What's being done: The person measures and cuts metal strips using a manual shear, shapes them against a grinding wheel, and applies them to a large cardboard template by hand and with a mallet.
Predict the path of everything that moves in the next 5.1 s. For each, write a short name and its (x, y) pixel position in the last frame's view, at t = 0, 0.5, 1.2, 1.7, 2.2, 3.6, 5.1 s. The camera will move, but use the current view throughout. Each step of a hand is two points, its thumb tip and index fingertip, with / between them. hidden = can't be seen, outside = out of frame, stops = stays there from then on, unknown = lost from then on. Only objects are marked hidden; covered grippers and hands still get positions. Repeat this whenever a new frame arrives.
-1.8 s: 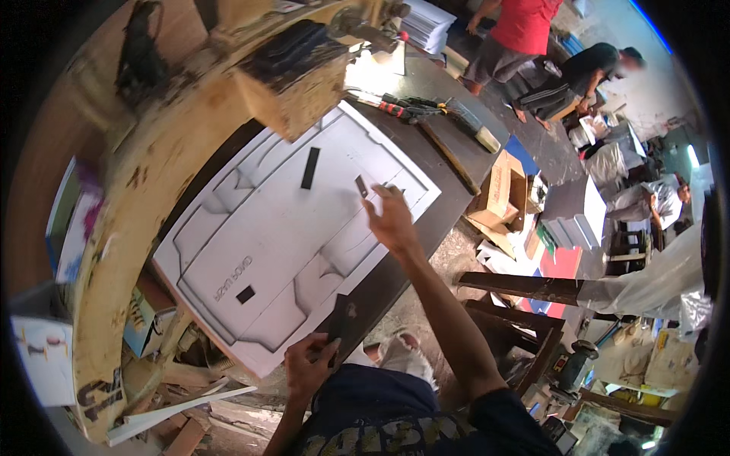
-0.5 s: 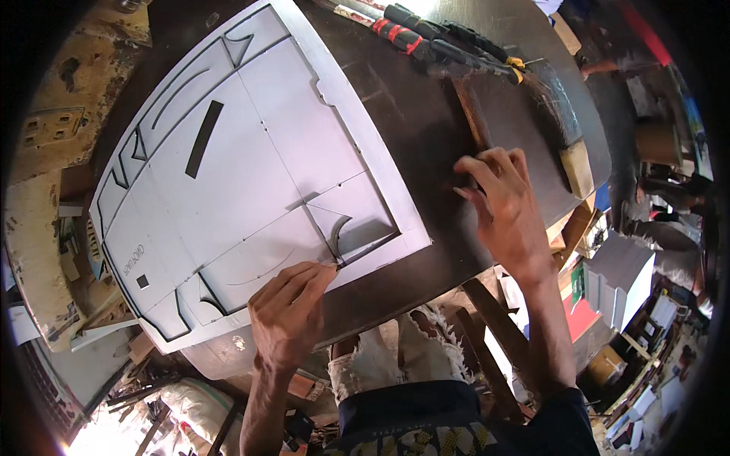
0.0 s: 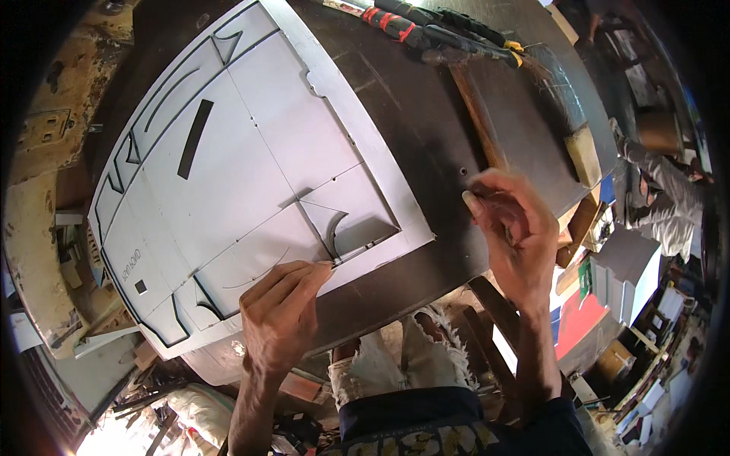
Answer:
short dark steel strip: (367, 245) (366, 249) (366, 251) (389, 281) (359, 281) (356, 271) (360, 262)
left hand: (311, 280)/(325, 270) (314, 287)/(328, 264) (315, 290)/(329, 265) (324, 323)/(324, 311) (302, 318)/(288, 304) (395, 329)/(338, 292) (354, 327)/(346, 286)
right hand: (473, 206)/(480, 184) (415, 278)/(414, 265) (393, 256)/(390, 254) (460, 265)/(465, 233) (411, 262)/(416, 247) (411, 248)/(421, 239) (370, 286)/(360, 264)

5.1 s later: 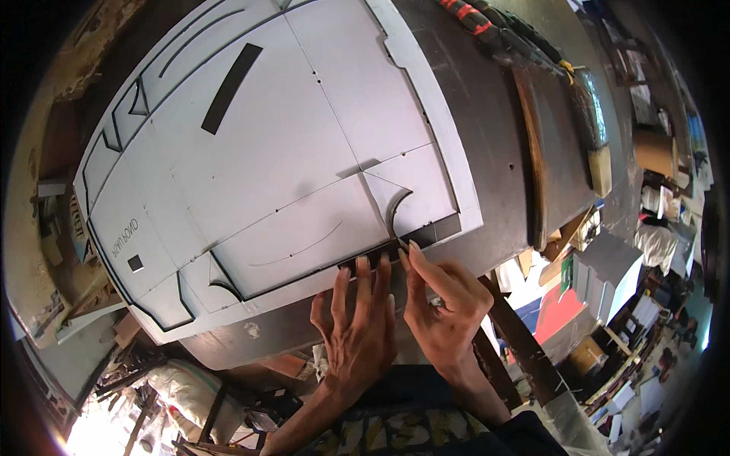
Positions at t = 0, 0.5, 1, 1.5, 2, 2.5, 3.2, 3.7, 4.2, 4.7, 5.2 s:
short dark steel strip: (401, 243) (399, 246) (421, 185) (377, 264) outside outside outside outside outside outside outside
left hand: (384, 307)/(381, 266) (385, 318)/(371, 271) (277, 429)/(246, 408) outside outside outside outside outside outside outside outside
right hand: (414, 268)/(413, 245) (446, 261)/(481, 231) (458, 169)/(483, 165) (428, 272)/(469, 213) (177, 455)/(176, 454) outside outside outside outside outside outside

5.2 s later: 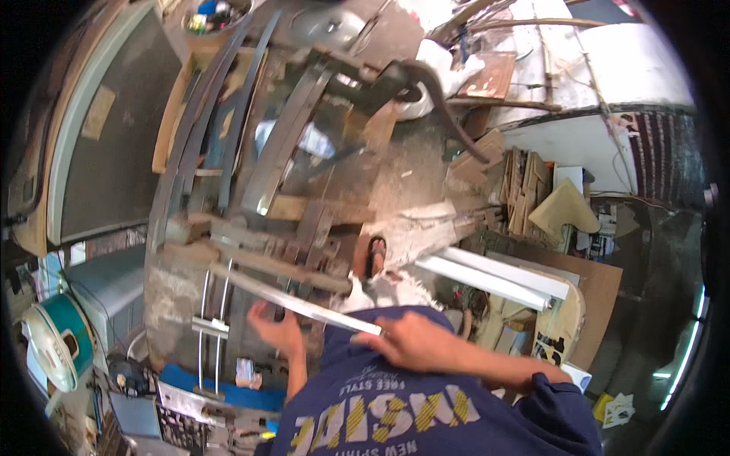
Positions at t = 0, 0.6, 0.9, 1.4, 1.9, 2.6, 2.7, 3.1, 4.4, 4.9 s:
short dark steel strip: (281, 312) (277, 301) (276, 304) (275, 307) (274, 308) (274, 317) (274, 318) (274, 323) (291, 265) (295, 271)
long chrome lever handle: (303, 308) (307, 313) (308, 309) (305, 305) (308, 308) (311, 317) (330, 321) (332, 330) stops
left hand: (287, 299)/(264, 305) (283, 309)/(270, 316) (281, 315)/(270, 317) (283, 322)/(268, 322) (286, 312)/(259, 310) (274, 315)/(255, 319) (285, 309)/(269, 317) (279, 314)/(270, 316) (297, 281)/(276, 287) (295, 278)/(291, 283)
right hand: (365, 342)/(382, 338) (370, 351)/(380, 343) (378, 347)/(380, 333) (380, 340)/(383, 328) (378, 348)/(381, 337) (362, 350)/(365, 342) (372, 352)/(377, 344) (354, 246)/(351, 239) (313, 221)/(314, 216) (309, 235)/(297, 239)

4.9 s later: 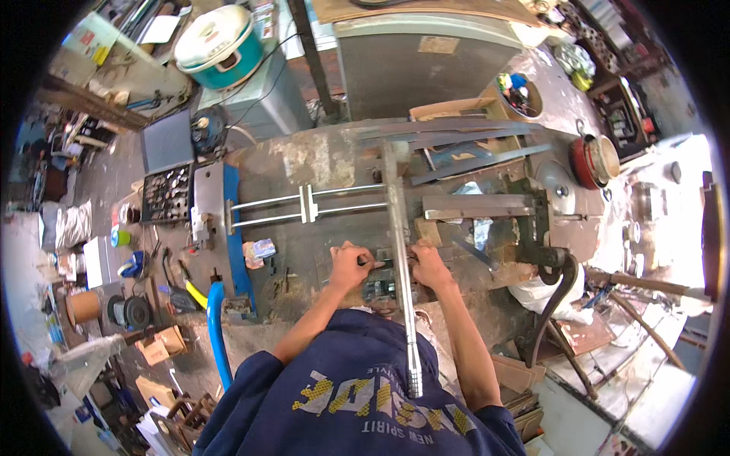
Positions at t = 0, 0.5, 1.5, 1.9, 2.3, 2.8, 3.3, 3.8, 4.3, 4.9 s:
short dark steel strip: (382, 263) (371, 257) (386, 232) (410, 280) (530, 374) (523, 206) (507, 201) (516, 206) stops
curved dark iron shear lever: (552, 302) (552, 302) (552, 302) (552, 302) (552, 302) (554, 315) (561, 298) (592, 253) (577, 274) (572, 289)
left hand: (376, 266)/(370, 264) (366, 261)/(365, 260) (364, 237)/(365, 235) (373, 292)/(365, 289) (514, 374)/(511, 369) (518, 210)/(514, 206) (488, 208)/(497, 201) (503, 207)/(516, 205) stops
right hand: (417, 261)/(409, 254) (410, 256)/(403, 250) (422, 233)/(419, 225) (464, 288)/(443, 269) (565, 368)/(550, 369) (555, 351)/(551, 345) (547, 338)/(544, 350) (602, 309)/(612, 315) (594, 330)/(603, 329) (589, 335)/(594, 340)

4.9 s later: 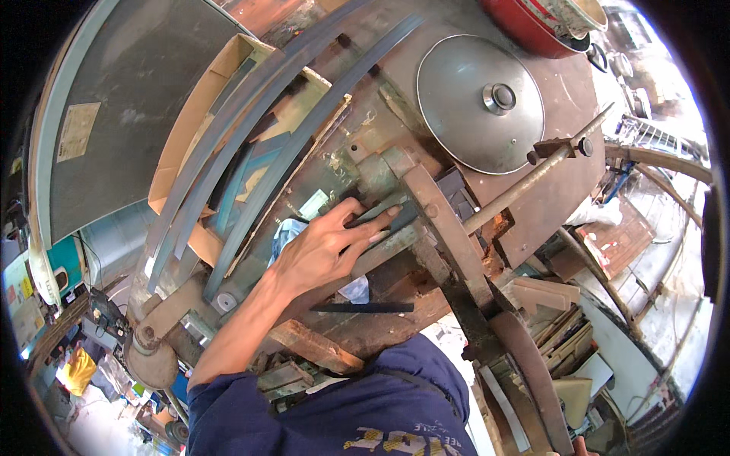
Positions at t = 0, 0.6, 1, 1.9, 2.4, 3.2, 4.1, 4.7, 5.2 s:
short dark steel strip: (399, 217) (401, 216) (392, 215) (514, 374) (550, 431) outside (229, 448) (203, 432) (197, 435)
curved dark iron shear lever: (536, 376) (537, 376) (522, 340) (500, 370) stops
left hand: (367, 239)/(394, 215) (367, 237)/(396, 212) (368, 237)/(389, 215) (364, 264)/(333, 188) (544, 425)/(559, 426) outside (197, 434)/(191, 421) (184, 454)/(184, 447) outside
right hand: (550, 454)/(573, 437) (548, 455)/(571, 435) (521, 390)/(534, 373) (464, 191)/(459, 175) (544, 433)/(555, 435) outside (220, 446)/(221, 443) (200, 432)/(202, 429) (193, 435)/(195, 430)

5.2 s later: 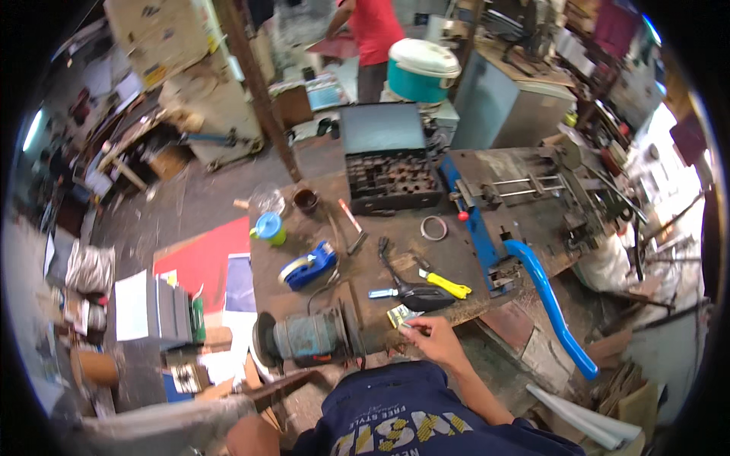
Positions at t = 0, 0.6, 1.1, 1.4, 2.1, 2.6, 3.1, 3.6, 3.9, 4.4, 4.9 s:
short dark steel strip: (417, 328) (373, 359) (371, 365) (376, 364) (389, 372) (404, 343) (398, 340) (381, 353) (378, 353) (376, 361) (392, 357)
left hand: (334, 393)/(334, 390) (356, 363)/(353, 354) (346, 366)/(346, 359) (357, 374)/(353, 361) (382, 385)/(379, 378) (371, 372)/(369, 372) (298, 339)/(323, 345) (300, 340)/(324, 348) (300, 340)/(325, 350) (300, 338)/(324, 346) (296, 339)/(321, 351)
right hand: (404, 329)/(405, 327) (378, 372)/(382, 340) (397, 365)/(394, 362) (399, 365)/(397, 354) (399, 361)/(401, 357) (414, 333)/(411, 331) (400, 343)/(401, 336) (383, 355)/(380, 346) (377, 354)/(375, 346) (381, 363)/(379, 355) (391, 361)/(388, 353)

